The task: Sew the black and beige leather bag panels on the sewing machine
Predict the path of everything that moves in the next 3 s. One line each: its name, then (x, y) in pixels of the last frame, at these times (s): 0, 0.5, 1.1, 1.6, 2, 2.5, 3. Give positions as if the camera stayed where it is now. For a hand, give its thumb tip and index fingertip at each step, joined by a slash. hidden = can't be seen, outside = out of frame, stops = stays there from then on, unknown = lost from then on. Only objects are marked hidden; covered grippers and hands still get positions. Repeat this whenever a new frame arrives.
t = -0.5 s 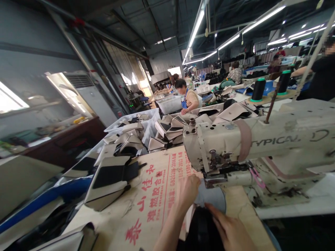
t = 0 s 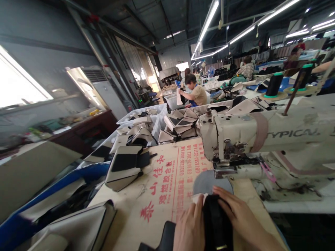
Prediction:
left hand: (200, 213)/(202, 196) (215, 195)/(212, 189) (210, 198)/(208, 189) (207, 182)/(205, 196) (205, 185)/(205, 194) (201, 191)/(205, 188) (200, 193)/(207, 190)
right hand: (219, 203)/(212, 193) (221, 193)/(214, 187) (212, 195)/(210, 194) (210, 198)/(218, 203) (209, 196)/(211, 190) (210, 190)/(212, 194) (209, 191)/(211, 191)

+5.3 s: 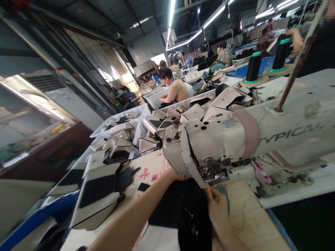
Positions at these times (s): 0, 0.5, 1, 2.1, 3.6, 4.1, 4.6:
black and beige leather bag panel with buckle strap: (184, 213) outside outside outside (184, 217) (183, 210) (164, 222)
right hand: (206, 186)/(202, 197) (203, 212)/(207, 225) (201, 214)/(203, 223) (208, 213)/(206, 216) (205, 186)/(199, 196) (208, 183)/(202, 195) (209, 186)/(202, 196)

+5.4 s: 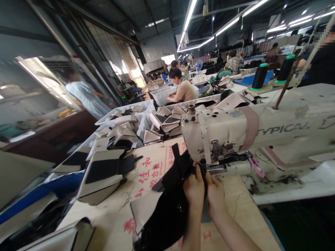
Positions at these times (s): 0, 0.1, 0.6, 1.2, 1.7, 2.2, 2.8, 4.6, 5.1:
black and beige leather bag panel with buckle strap: (170, 202) (171, 203) (167, 201) (168, 197) (169, 194) (166, 188) (167, 198) (165, 194) (166, 192)

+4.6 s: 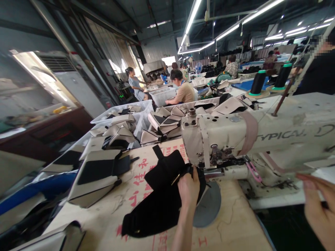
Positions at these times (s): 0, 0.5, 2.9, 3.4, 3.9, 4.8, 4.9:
black and beige leather bag panel with buckle strap: (162, 197) (163, 195) (164, 185) (144, 199) (125, 209) (113, 242) (133, 223)
left hand: (194, 169)/(195, 178) (194, 169)/(195, 180) (191, 167)/(193, 174) (174, 177)/(176, 176) (154, 186)/(160, 192) (144, 214)/(153, 211) (153, 194)/(162, 198)

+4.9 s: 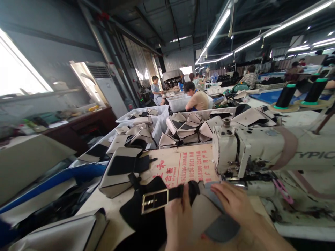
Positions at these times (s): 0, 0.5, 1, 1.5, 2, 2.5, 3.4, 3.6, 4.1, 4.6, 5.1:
black and beige leather bag panel with buckle strap: (166, 213) (175, 188) (174, 185) (166, 210) outside outside (237, 245) (243, 246) (240, 242) (238, 238) (240, 246)
left hand: (184, 189)/(189, 196) (201, 162)/(204, 172) (202, 163)/(201, 164) (190, 185)/(193, 196) outside (191, 248)/(189, 233) (217, 214)/(222, 209) (219, 210)/(220, 205) (222, 208)/(229, 207) (219, 204)/(222, 207) (220, 211)/(222, 213)
right hand: (214, 193)/(210, 189) (222, 176)/(223, 173) (220, 178)/(219, 175) (220, 205)/(216, 207) outside/(166, 224) (241, 243)/outside (233, 216)/(224, 212) (233, 214)/(233, 221) (231, 211)/(237, 219) (231, 210)/(222, 208) (232, 209)/(224, 208)

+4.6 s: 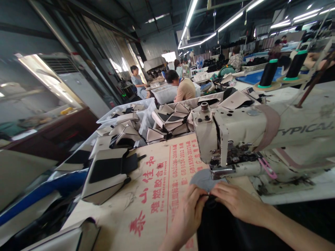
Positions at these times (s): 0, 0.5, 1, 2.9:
black and beige leather bag panel with buckle strap: (225, 229) (228, 236) (234, 231) (200, 207)
left hand: (205, 198)/(209, 200) (207, 204)/(210, 205) (206, 193)/(211, 194) unknown
right hand: (218, 201)/(209, 200) (219, 200)/(211, 200) (218, 196)/(210, 193) (213, 174)/(208, 174)

